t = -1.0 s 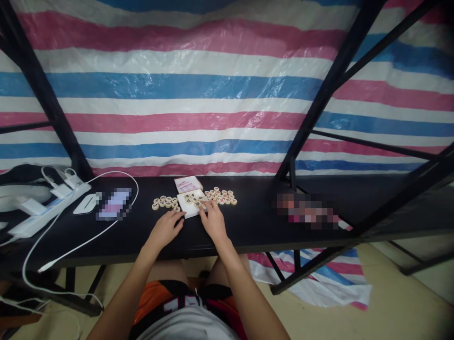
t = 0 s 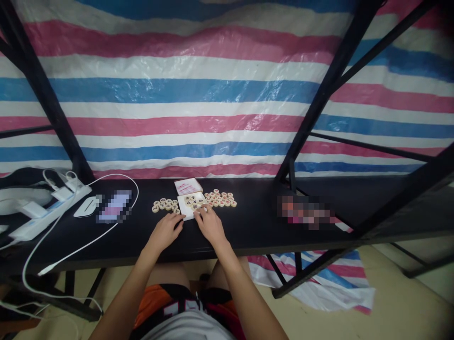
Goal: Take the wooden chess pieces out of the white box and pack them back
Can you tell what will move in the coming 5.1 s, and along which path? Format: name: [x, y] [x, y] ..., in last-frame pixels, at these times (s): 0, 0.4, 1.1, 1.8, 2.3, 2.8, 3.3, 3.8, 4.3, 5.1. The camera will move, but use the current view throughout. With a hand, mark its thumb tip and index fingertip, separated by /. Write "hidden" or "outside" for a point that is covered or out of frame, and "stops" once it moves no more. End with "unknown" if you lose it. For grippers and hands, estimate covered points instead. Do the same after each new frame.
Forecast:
round wooden chess piece: hidden hidden hidden hidden [194, 208] [189, 215] [185, 219] stops
right hand: [196, 213]/[195, 211] [194, 214]/[194, 212] [194, 214]/[194, 211] [193, 215]/[192, 214] [197, 215]/[192, 207] [191, 219]/[187, 210] [187, 224]/[184, 216] [188, 222]/[185, 219] [189, 224]/[186, 215] [191, 224]/[187, 215]

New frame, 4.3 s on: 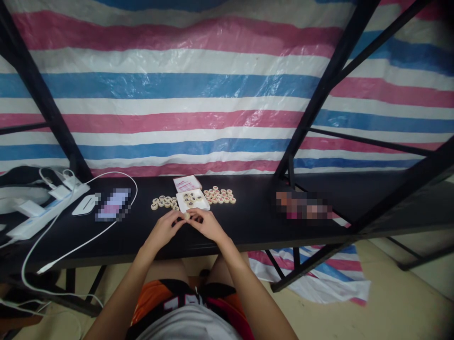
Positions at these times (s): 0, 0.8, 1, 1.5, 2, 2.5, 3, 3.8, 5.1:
round wooden chess piece: [187, 216] [185, 217] [184, 216] [183, 217] [158, 211] [168, 210] stops
round wooden chess piece: hidden hidden hidden hidden hidden hidden [193, 201] [193, 207] [186, 221]
left hand: [185, 221]/[186, 220] [185, 221]/[186, 217] [185, 221]/[186, 216] [184, 220]/[184, 216] [159, 214]/[157, 212] [167, 214]/[169, 210] [168, 215]/[170, 208] [177, 221]/[181, 221] [181, 224]/[183, 224]
right hand: [188, 221]/[185, 213] [190, 221]/[186, 212] [189, 221]/[185, 213] [192, 215]/[188, 212] [198, 212]/[195, 210] [195, 215]/[191, 211] [194, 204]/[192, 203] [189, 207]/[189, 205] [188, 225]/[187, 222]

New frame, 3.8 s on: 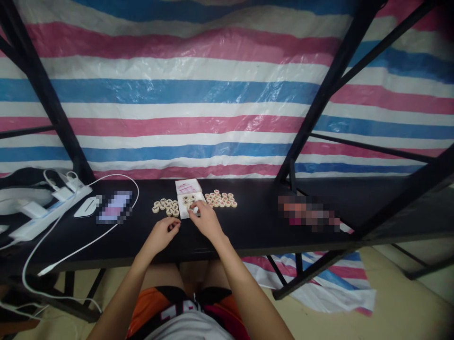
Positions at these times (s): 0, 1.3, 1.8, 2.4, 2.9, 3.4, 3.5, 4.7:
round wooden chess piece: [194, 210] [187, 225] [185, 226] [184, 226] [159, 215] [161, 212] stops
left hand: [178, 224]/[182, 224] [182, 227]/[184, 227] [181, 229]/[182, 229] [183, 228]/[185, 224] [157, 218]/[159, 214] [162, 220]/[163, 212] [165, 219]/[165, 213] [173, 224]/[176, 224]
right hand: [190, 210]/[190, 208] [189, 229]/[188, 225] [188, 231]/[186, 227] [188, 232]/[187, 230] [192, 225]/[189, 225] [193, 224]/[190, 225] [193, 225]/[189, 225] [196, 202]/[193, 201]

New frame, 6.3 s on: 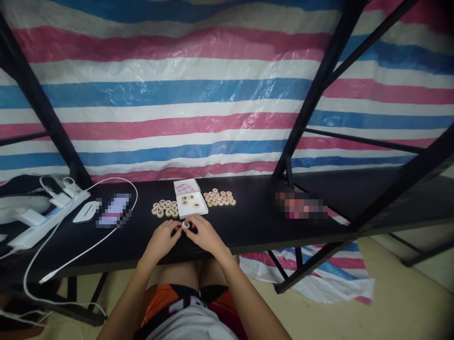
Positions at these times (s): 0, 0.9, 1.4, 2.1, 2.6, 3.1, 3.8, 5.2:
round wooden chess piece: [185, 225] [187, 229] [188, 228] [186, 225] [186, 225] [186, 224] [162, 218] hidden
left hand: [180, 229]/[183, 228] [181, 231]/[186, 229] [181, 231]/[186, 230] [183, 229]/[185, 228] [183, 225]/[184, 226] [184, 225]/[185, 225] [162, 220]/[160, 222] [164, 224]/[166, 222]
right hand: [187, 228]/[184, 226] [193, 229]/[186, 227] [189, 230]/[185, 225] [190, 230]/[184, 222] [187, 229]/[184, 224] [188, 226]/[184, 224] [193, 223]/[188, 222] [199, 206]/[197, 205]

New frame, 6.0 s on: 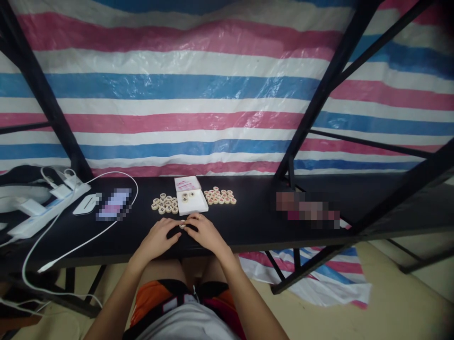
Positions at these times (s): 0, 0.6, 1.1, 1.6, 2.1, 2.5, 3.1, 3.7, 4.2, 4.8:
round wooden chess piece: [183, 224] [171, 215] stops
round wooden chess piece: [189, 195] [189, 195] [189, 195] [189, 195] [186, 197] [190, 197] [186, 221] [164, 218] [165, 214] hidden
left hand: [179, 233]/[184, 225] [172, 225]/[174, 216] [172, 220]/[175, 214] [168, 218]/[170, 217] [167, 219]/[168, 214] [166, 218]/[168, 213] [181, 230]/[185, 221] [165, 217]/[162, 220] [164, 217]/[164, 213] [172, 220]/[173, 219]
right hand: [186, 228]/[181, 224] [191, 224]/[186, 222] [191, 224]/[186, 222] [192, 207]/[188, 205] [186, 204]/[184, 201] [190, 198]/[188, 198] [194, 224]/[186, 222] [195, 223]/[189, 222] [195, 223]/[189, 223] [195, 203]/[190, 200]

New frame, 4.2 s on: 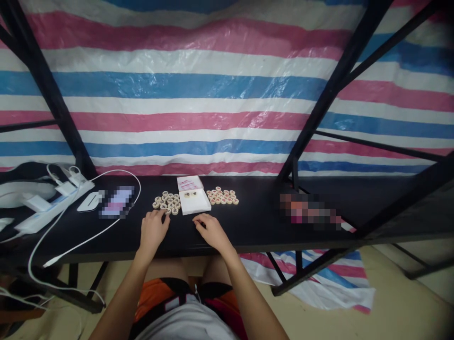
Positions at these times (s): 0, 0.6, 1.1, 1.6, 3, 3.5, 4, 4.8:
round wooden chess piece: [194, 193] [194, 193] [192, 193] [189, 194] [182, 222] [169, 217] [163, 211] hidden
round wooden chess piece: [187, 195] [187, 195] [187, 195] [187, 195] [187, 195] [187, 195] [187, 195] [195, 201]
left hand: [167, 215]/[166, 212] [174, 219]/[176, 218] [175, 220]/[176, 219] [175, 220]/[176, 220] [181, 225]/[183, 223] [171, 219]/[170, 221] [164, 215]/[165, 213] [165, 216]/[166, 219]
right hand: [197, 223]/[191, 222] [197, 202]/[192, 200] [193, 197]/[193, 194] [192, 196]/[192, 193] [191, 222]/[188, 222] [192, 221]/[188, 222] [193, 205]/[189, 206] [190, 203]/[189, 202]

